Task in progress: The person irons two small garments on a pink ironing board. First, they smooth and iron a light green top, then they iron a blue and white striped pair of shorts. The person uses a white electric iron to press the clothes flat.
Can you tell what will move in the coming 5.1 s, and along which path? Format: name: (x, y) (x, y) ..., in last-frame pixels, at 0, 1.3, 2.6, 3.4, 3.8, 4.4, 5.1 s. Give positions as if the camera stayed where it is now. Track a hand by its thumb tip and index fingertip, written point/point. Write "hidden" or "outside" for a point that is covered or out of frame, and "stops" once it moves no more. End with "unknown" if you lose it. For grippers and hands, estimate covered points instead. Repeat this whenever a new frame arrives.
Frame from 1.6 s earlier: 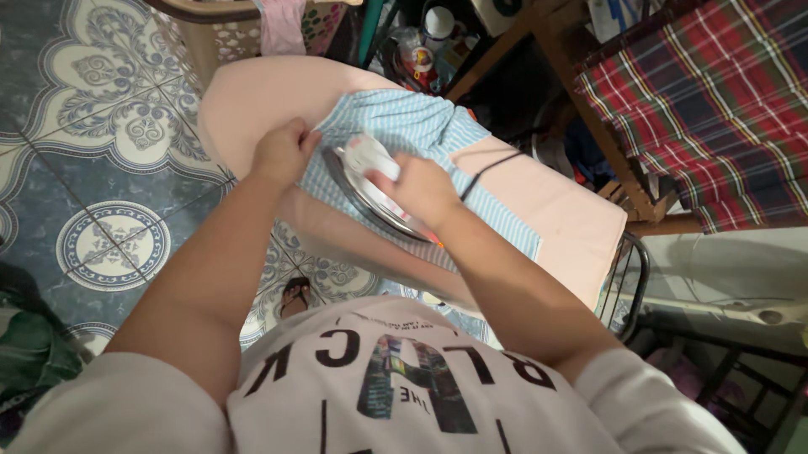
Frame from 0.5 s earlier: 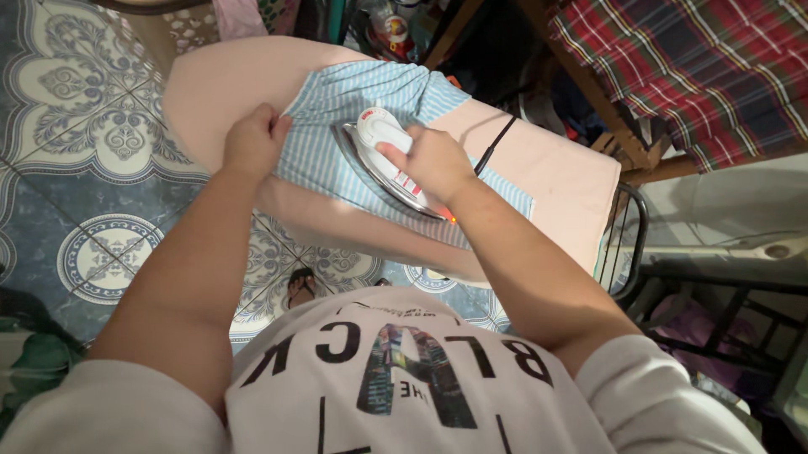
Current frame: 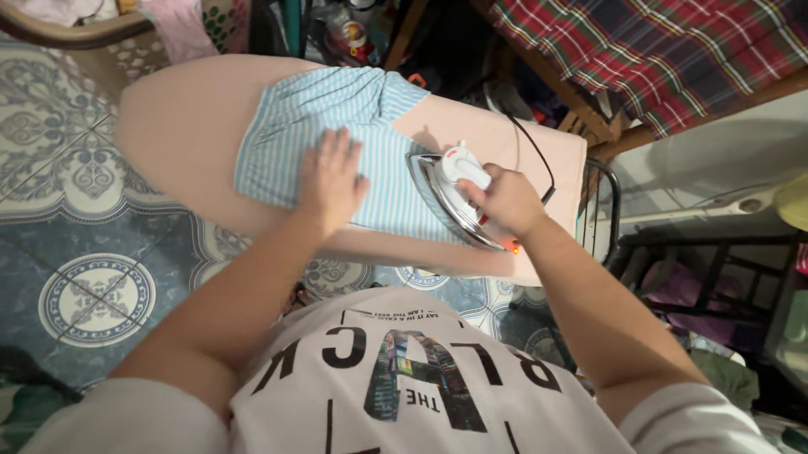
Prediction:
white electric iron: (463, 195) (606, 258) (599, 214) stops
blue and white striped shorts: (372, 158) (372, 158) (332, 176) (297, 158) (302, 164) (296, 152) (318, 176)
left hand: (358, 180)/(353, 146) (465, 247)/(470, 199) (227, 118)/(196, 117) (223, 141)/(217, 137) (220, 138)/(209, 135) (213, 139)/(201, 134) (229, 154)/(218, 150)
right hand: (460, 183)/(479, 180) (608, 225)/(619, 239) (514, 193)/(513, 187) (332, 136)/(347, 134) (412, 175)/(425, 179) (362, 131)/(354, 109) (406, 168)/(429, 138)

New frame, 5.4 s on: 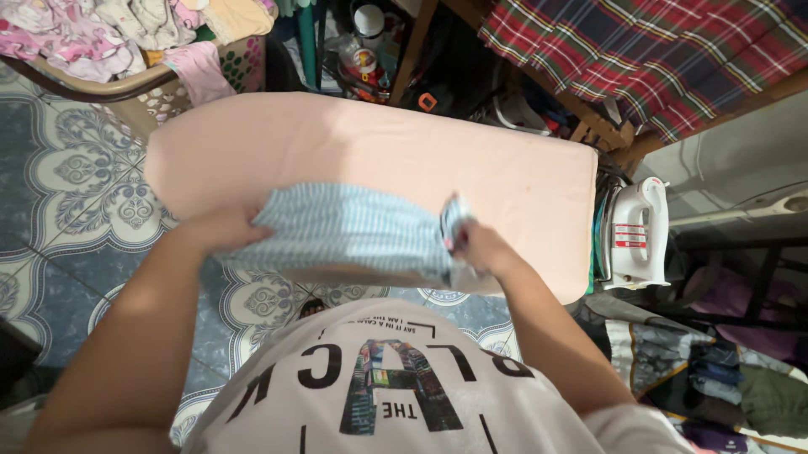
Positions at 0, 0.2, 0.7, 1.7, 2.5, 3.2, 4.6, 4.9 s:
blue and white striped shorts: (347, 231) (357, 242) (362, 218) (354, 177) (374, 187) (367, 192) stops
left hand: (272, 234)/(277, 222) (278, 224)/(273, 211) (275, 162)/(286, 167) (387, 233)/(385, 225) (299, 162)/(280, 155) (283, 138)/(266, 135) (282, 120)/(304, 131) (285, 130)/(285, 131)
right hand: (454, 256)/(460, 241) (460, 250)/(478, 236) (536, 200)/(522, 203) (514, 197)/(511, 187) (506, 203)/(521, 183) (510, 198)/(524, 176) (512, 210)/(521, 182) (509, 210)/(539, 174)

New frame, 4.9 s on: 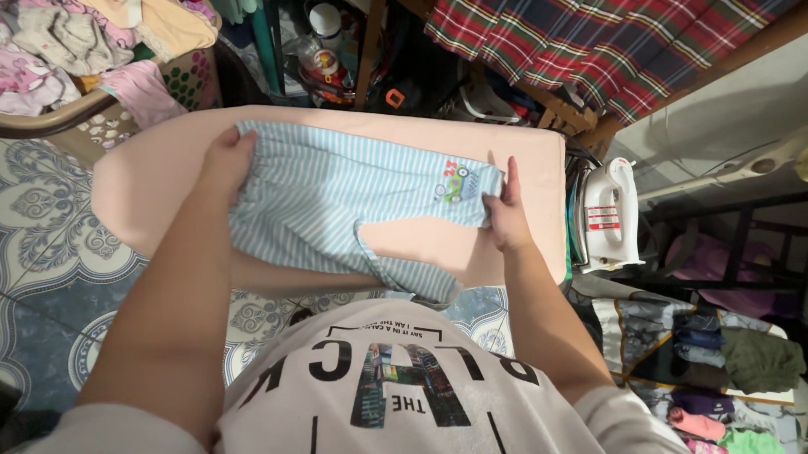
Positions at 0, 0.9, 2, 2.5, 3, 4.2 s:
blue and white striped shorts: (343, 193) (332, 182) (344, 191) (335, 208) (327, 188) (335, 184)
left hand: (252, 137)/(252, 138) (358, 224)/(372, 211) (279, 174)/(252, 161) (263, 184)/(247, 184) (231, 148)/(206, 137) (243, 149)/(229, 148)
right hand: (485, 198)/(511, 160) (482, 193)/(496, 161) (470, 185)/(487, 182) (467, 172)/(478, 179) (435, 169)/(436, 165) (466, 158)/(485, 156)

